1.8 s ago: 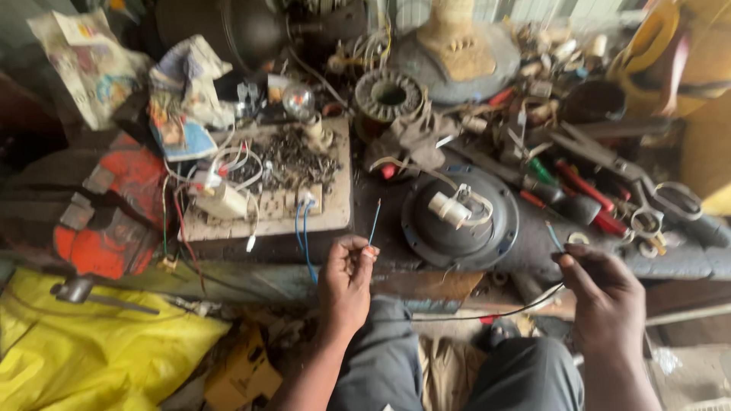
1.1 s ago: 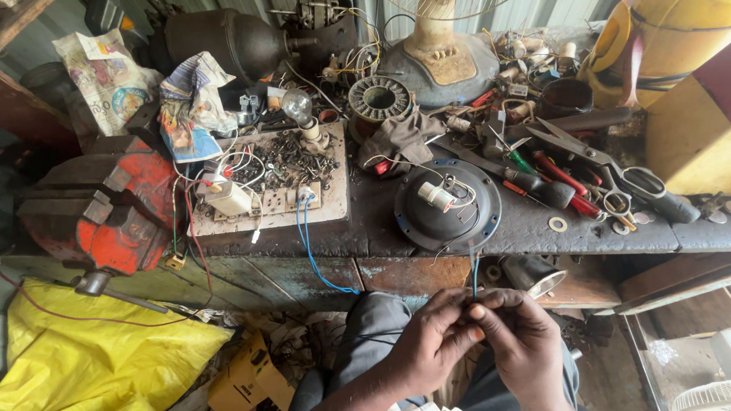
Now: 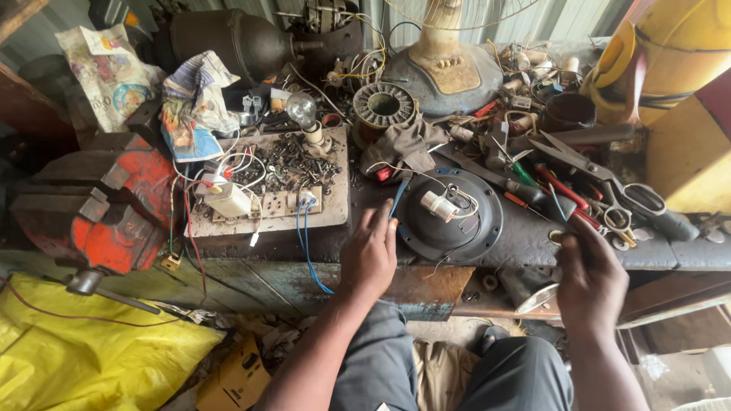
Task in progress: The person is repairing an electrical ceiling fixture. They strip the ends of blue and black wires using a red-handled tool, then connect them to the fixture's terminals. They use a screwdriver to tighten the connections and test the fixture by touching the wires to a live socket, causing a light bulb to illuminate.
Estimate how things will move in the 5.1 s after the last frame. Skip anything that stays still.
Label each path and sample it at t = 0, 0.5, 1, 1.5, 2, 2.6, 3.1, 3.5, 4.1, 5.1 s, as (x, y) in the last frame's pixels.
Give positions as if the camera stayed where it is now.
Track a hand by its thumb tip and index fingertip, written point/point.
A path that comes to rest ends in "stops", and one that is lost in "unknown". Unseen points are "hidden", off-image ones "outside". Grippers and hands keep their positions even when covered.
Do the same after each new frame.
blue test lead wire: (396, 201) (375, 192) (384, 165) (389, 162) (353, 224) (364, 217) (371, 217) stops
blue test lead wire: (560, 208) (528, 174) (528, 201) (520, 186) (527, 201) (513, 179) (496, 209) (501, 211) (492, 208) (487, 201)
left hand: (393, 220)/(389, 204) (384, 208)/(393, 203) (390, 185)/(394, 174) (381, 180)/(385, 157) (337, 236)/(342, 221) (349, 228)/(355, 217) (358, 228)/(362, 217) stops
right hand: (571, 240)/(574, 220) (534, 194)/(529, 188) (531, 220)/(530, 213) (537, 204)/(535, 197) (539, 211)/(533, 212) (531, 194)/(527, 188) (513, 216)/(513, 211) (517, 218)/(516, 212) (507, 220)/(506, 209) (504, 215)/(506, 204)

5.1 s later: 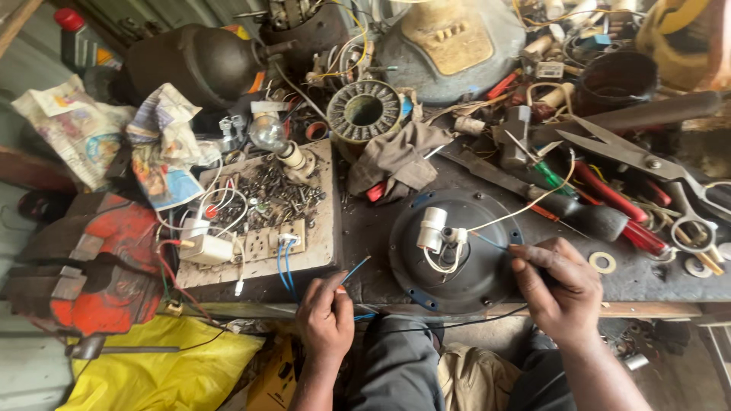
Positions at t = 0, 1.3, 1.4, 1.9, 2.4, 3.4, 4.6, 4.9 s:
round black ceiling fan motor: (455, 251) (463, 251) (462, 250) (454, 248) (456, 249) (439, 261) stops
blue test lead wire: (353, 272) (431, 268) (431, 267) (398, 245) (403, 232) (391, 334) (371, 324) (370, 322)
blue test lead wire: (492, 243) (525, 227) (525, 226) (513, 234) (506, 239) (503, 245) (503, 255) (494, 268)
left hand: (338, 287)/(343, 272) (471, 279)/(417, 274) (470, 271)/(418, 270) (414, 247)/(402, 230) (412, 234)/(399, 235) (387, 348)/(387, 342) (370, 334)/(369, 325) (367, 334)/(366, 325)
right hand: (518, 261)/(519, 248) (545, 253)/(546, 239) (543, 253)/(543, 238) (533, 258)/(531, 246) (530, 262)/(530, 252) (522, 266)/(522, 259) (522, 274)/(522, 266) (512, 286)/(514, 285)

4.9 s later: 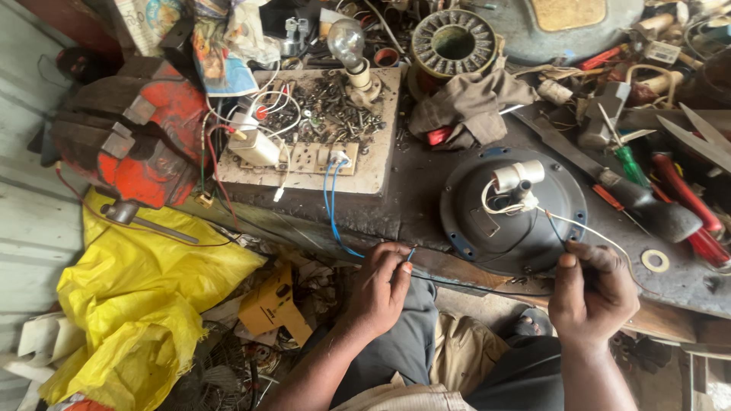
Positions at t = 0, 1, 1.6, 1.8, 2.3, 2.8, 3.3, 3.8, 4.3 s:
blue test lead wire: (557, 233) (555, 233) (553, 229) (551, 229) (552, 229) (554, 224) (550, 219) (553, 221) (556, 229)
right hand: (572, 253)/(572, 253) (571, 253)/(571, 247) (567, 250)/(569, 245) (566, 250)/(568, 246) (565, 250)/(567, 244) (568, 241)/(567, 239) (562, 235)/(562, 235) (563, 240)/(567, 238) (568, 251)/(572, 242)

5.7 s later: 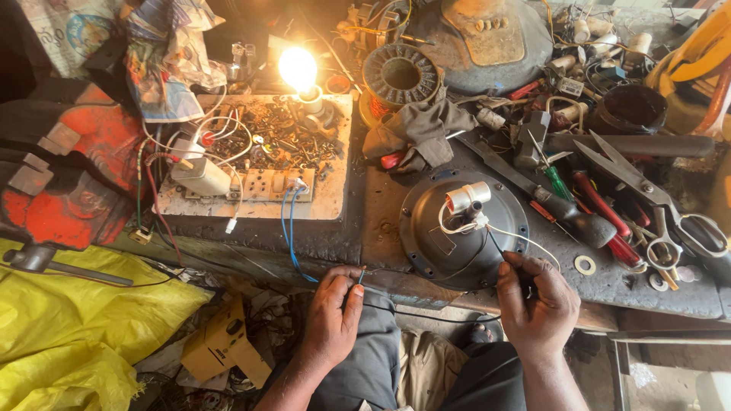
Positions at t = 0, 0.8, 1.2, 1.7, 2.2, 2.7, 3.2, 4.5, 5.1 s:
round black ceiling fan motor: (464, 228) (464, 228) (464, 228) (464, 228) (466, 235) (463, 216) (468, 206) stops
blue test lead wire: (361, 276) (351, 287) (307, 295) (363, 229) (396, 232) (389, 202) (343, 240) (401, 255) (387, 207)
blue test lead wire: (497, 245) (517, 253) (533, 280) (574, 269) (554, 226) (544, 195) (551, 218) (556, 230) (529, 248)
left hand: (358, 286)/(360, 279) (346, 296)/(347, 291) (303, 304)/(307, 304) (356, 243)/(354, 238) (391, 247)/(395, 222) (386, 213)/(393, 194) (346, 253)/(345, 258) (390, 262)/(379, 259) (372, 222)/(369, 215)
right hand: (507, 264)/(510, 258) (521, 274)/(530, 266) (540, 304)/(549, 301) (576, 296)/(580, 290) (550, 251)/(558, 250) (544, 215)/(546, 216) (553, 238)/(556, 243) (559, 249)/(563, 248) (535, 260)/(540, 263)

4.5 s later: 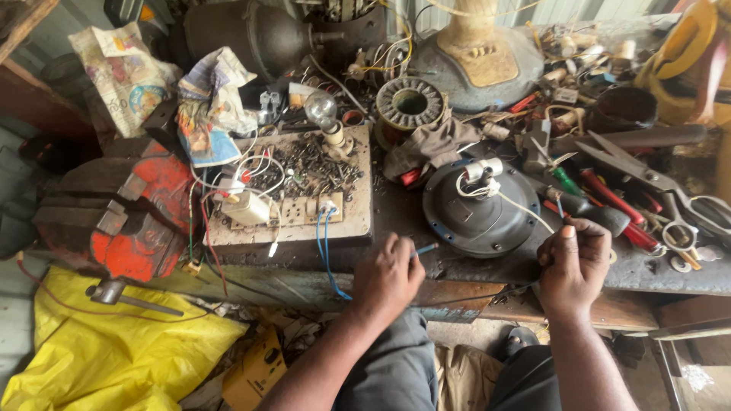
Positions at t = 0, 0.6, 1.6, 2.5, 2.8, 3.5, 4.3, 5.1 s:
blue test lead wire: (425, 250) (411, 206) (417, 185) (420, 183) (422, 183) (421, 185) (452, 280) (420, 402)
blue test lead wire: (562, 211) (546, 232) (531, 254) (513, 258) (509, 257) (505, 258) (556, 361) outside
left hand: (415, 258)/(406, 256) (397, 220)/(394, 214) (406, 190)/(409, 184) (411, 186)/(416, 180) (412, 186)/(416, 179) (413, 187)/(419, 180) (460, 288)/(465, 273) outside
right hand: (567, 228)/(571, 227) (548, 242)/(552, 243) (541, 256)/(543, 253) (532, 260)/(534, 258) (530, 261)/(534, 258) (529, 262)/(531, 260) (546, 376)/(543, 362) outside

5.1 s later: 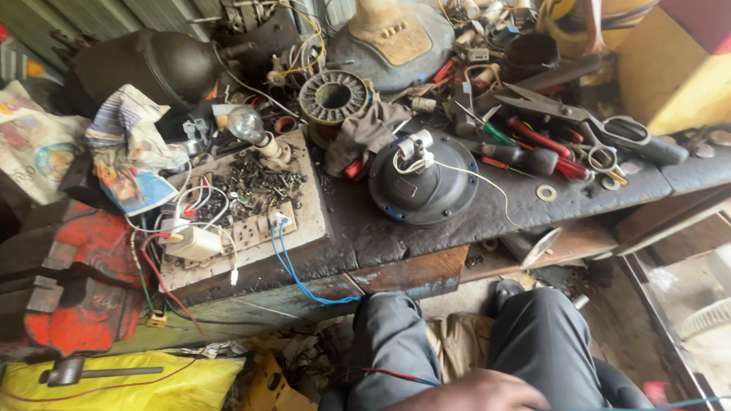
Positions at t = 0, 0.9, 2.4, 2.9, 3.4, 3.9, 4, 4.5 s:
round black ceiling fan motor: (423, 178) (423, 178) (424, 194) (421, 198) (420, 201) (417, 206) stops
blue test lead wire: (417, 380) (498, 371) stops
blue test lead wire: (640, 408) (624, 348) stops
small red-handled screwdriver: (496, 163) (496, 163) (485, 168) (542, 164) (527, 170) (526, 187) (524, 191) (516, 199)
left hand: outside/(524, 408) (419, 259)/(412, 246) (380, 178)/(386, 163) (380, 179)/(383, 168) (381, 183)/(384, 172) (379, 189)/(380, 177) stops
right hand: (637, 385)/(641, 388) (519, 202)/(518, 189) (500, 189)/(492, 179) (541, 158)/(552, 141) (516, 171)/(530, 161) (514, 184)/(525, 182) (512, 187)/(520, 188) (505, 200)/(510, 197)

